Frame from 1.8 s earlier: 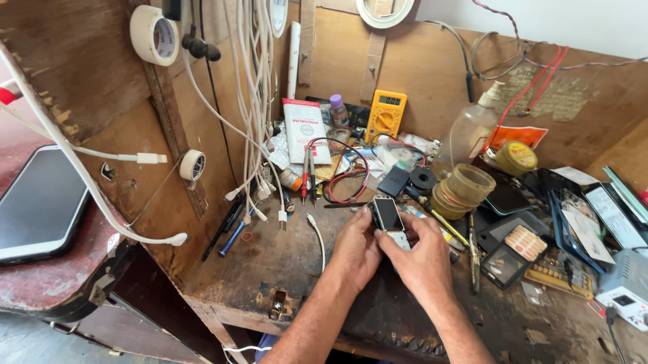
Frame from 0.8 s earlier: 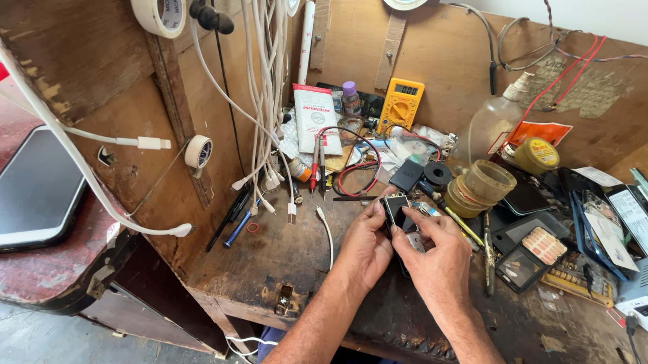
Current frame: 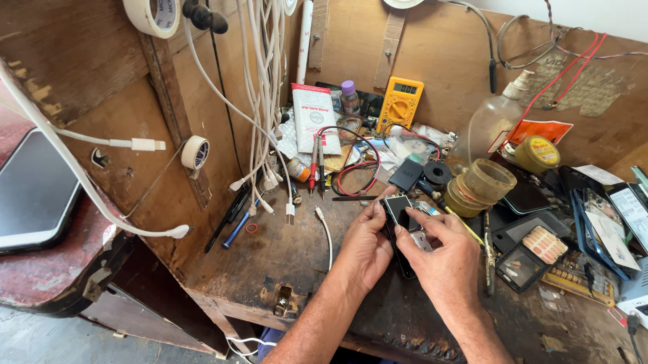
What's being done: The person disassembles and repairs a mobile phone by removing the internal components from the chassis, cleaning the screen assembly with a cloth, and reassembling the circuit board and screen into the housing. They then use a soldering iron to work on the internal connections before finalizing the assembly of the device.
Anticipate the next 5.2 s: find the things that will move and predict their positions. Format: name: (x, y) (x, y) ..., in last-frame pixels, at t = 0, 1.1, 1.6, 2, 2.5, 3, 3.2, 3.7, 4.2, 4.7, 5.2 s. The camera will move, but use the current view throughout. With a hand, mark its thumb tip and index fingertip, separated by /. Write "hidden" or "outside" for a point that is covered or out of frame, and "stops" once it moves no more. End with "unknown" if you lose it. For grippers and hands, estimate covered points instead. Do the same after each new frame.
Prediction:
black phone housing: (400, 253) (399, 252) (405, 242) (404, 240) (415, 247) (415, 247) (415, 247) (415, 247) (415, 247) (415, 247) (410, 235)
phone circuit board with screen: (407, 226) (410, 227) (420, 227) (425, 228) (428, 227) (422, 226) (421, 228) (423, 225) (425, 222) (425, 221) (444, 227)
left hand: (379, 203)/(392, 188) (378, 203)/(394, 189) (379, 203)/(395, 192) (381, 204)/(370, 181) (399, 205)/(401, 191) (403, 206)/(402, 197) (399, 207)/(398, 196) (394, 205)/(395, 199) (382, 210)/(384, 197) (376, 218)/(376, 196) (426, 263)/(403, 219)
right hand: (399, 232)/(411, 209) (400, 233)/(409, 212) (420, 224)/(424, 207) (431, 222)/(428, 207) (432, 224)/(430, 210) (424, 228)/(427, 212) (423, 229)/(428, 214) (423, 230)/(430, 216) (424, 232)/(432, 215) (426, 232)/(434, 215) (448, 227)/(451, 218)

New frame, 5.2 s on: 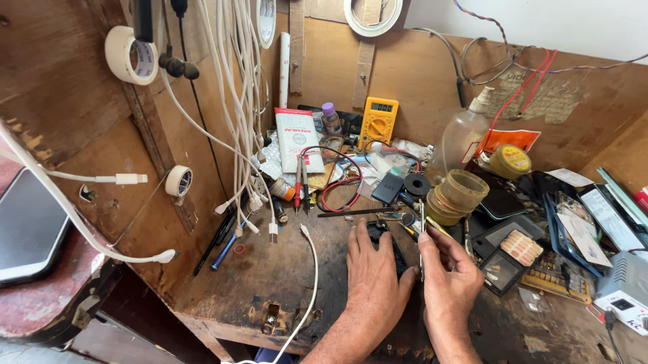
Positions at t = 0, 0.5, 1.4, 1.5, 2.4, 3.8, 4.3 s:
black phone housing: (387, 248) (342, 212) (333, 218) (339, 220) stops
phone circuit board with screen: (422, 238) (419, 242) (420, 246) (424, 245) (408, 249) (392, 256) (393, 258)
left hand: (407, 274)/(383, 233) (347, 235)/(332, 210) (372, 232)/(372, 220) (384, 217)/(381, 215) (400, 241)/(397, 235) (383, 245)/(380, 236) (384, 246)/(380, 236)
right hand: (426, 238)/(429, 228) (424, 238)/(422, 229) (430, 241)/(424, 233) (436, 240)/(429, 233) (424, 244)/(418, 235) (406, 241)/(413, 219) (418, 235)/(417, 225)

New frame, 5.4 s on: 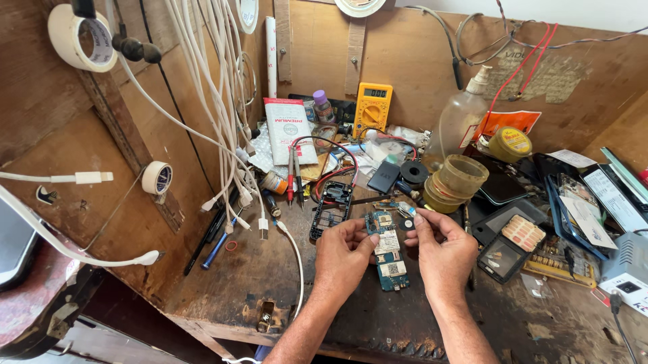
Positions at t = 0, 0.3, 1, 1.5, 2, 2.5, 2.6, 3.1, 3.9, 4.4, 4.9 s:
phone circuit board with screen: (387, 249) (386, 249) (384, 248) (381, 242) (381, 242) (381, 242) (381, 242) (381, 242) (381, 242) (377, 225) (376, 223)
purple soldering iron: hidden hidden outside outside outside outside outside (467, 206) (453, 236) (438, 244) (443, 257)
left hand: (376, 237)/(371, 223) (374, 237)/(370, 222) (379, 238)/(368, 210) (633, 287)/(644, 229) outside outside outside (466, 194)/(483, 206) (393, 236)/(374, 199) (386, 235)/(370, 206) (373, 233)/(365, 206)
right hand: (418, 217)/(416, 210) (418, 219)/(417, 211) (433, 223)/(430, 214) outside outside outside outside (477, 300)/(495, 273) (449, 234)/(452, 226) (436, 235)/(427, 220) (422, 241)/(422, 236)

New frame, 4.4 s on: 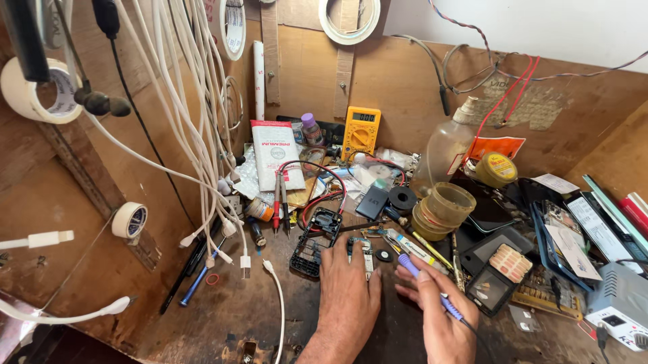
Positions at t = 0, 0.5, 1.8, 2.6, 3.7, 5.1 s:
purple soldering iron: (426, 284) (432, 298) (430, 299) (428, 300) (421, 299) (419, 299)
left hand: (373, 274)/(356, 243) (359, 271)/(351, 241) stops
right hand: (424, 275)/(415, 258) (410, 280)/(410, 274) (409, 284)/(409, 275) (408, 285)/(408, 275) (400, 285)/(402, 274) (399, 285)/(402, 273)

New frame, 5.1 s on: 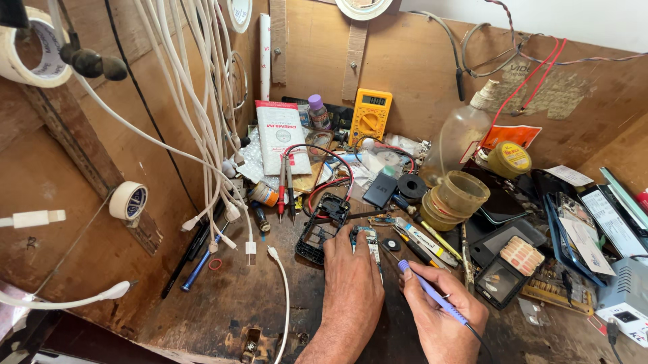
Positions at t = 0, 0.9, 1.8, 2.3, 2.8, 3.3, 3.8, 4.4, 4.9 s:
purple soldering iron: (429, 290) (437, 292) (430, 291) (429, 291) (430, 291) (431, 291) (428, 290) (428, 288) (444, 294)
right hand: (408, 275)/(412, 264) (414, 275)/(417, 265) (409, 276)/(412, 264) (407, 276)/(411, 264) (409, 276)/(412, 264) (412, 276)/(414, 264) (408, 275)/(411, 263) (408, 272)/(410, 261) (423, 269)/(426, 259)

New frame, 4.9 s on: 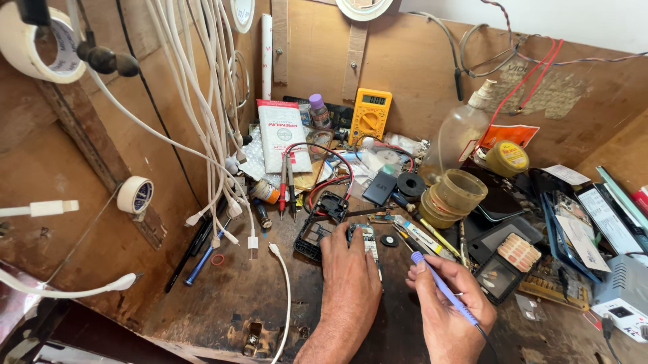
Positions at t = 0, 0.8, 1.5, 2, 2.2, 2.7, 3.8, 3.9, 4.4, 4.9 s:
black phone housing: (319, 226) (319, 226) (319, 226) (319, 226) (319, 226) (319, 226) (340, 225) (340, 217) (359, 238) (362, 240)
phone circuit board with screen: (369, 248) (365, 260) (365, 260) (365, 260) (365, 260) (365, 260) (372, 246) (380, 254) (412, 248) (380, 227)
purple soldering iron: (442, 287) outside outside outside outside outside outside outside outside hidden
left hand: (367, 257)/(356, 230) (576, 299)/(565, 249) outside outside/(616, 278) (582, 275)/(562, 249) (443, 240)/(435, 220) (337, 212)/(324, 208) (338, 208)/(327, 206) (349, 220)/(356, 216) (342, 221)/(351, 207)
right hand: (423, 265)/(426, 256) (634, 314)/(645, 309) outside outside outside (484, 301)/(478, 299) (370, 250)/(387, 256) (381, 247)/(391, 253) (423, 239)/(411, 237) (384, 221)/(383, 212)

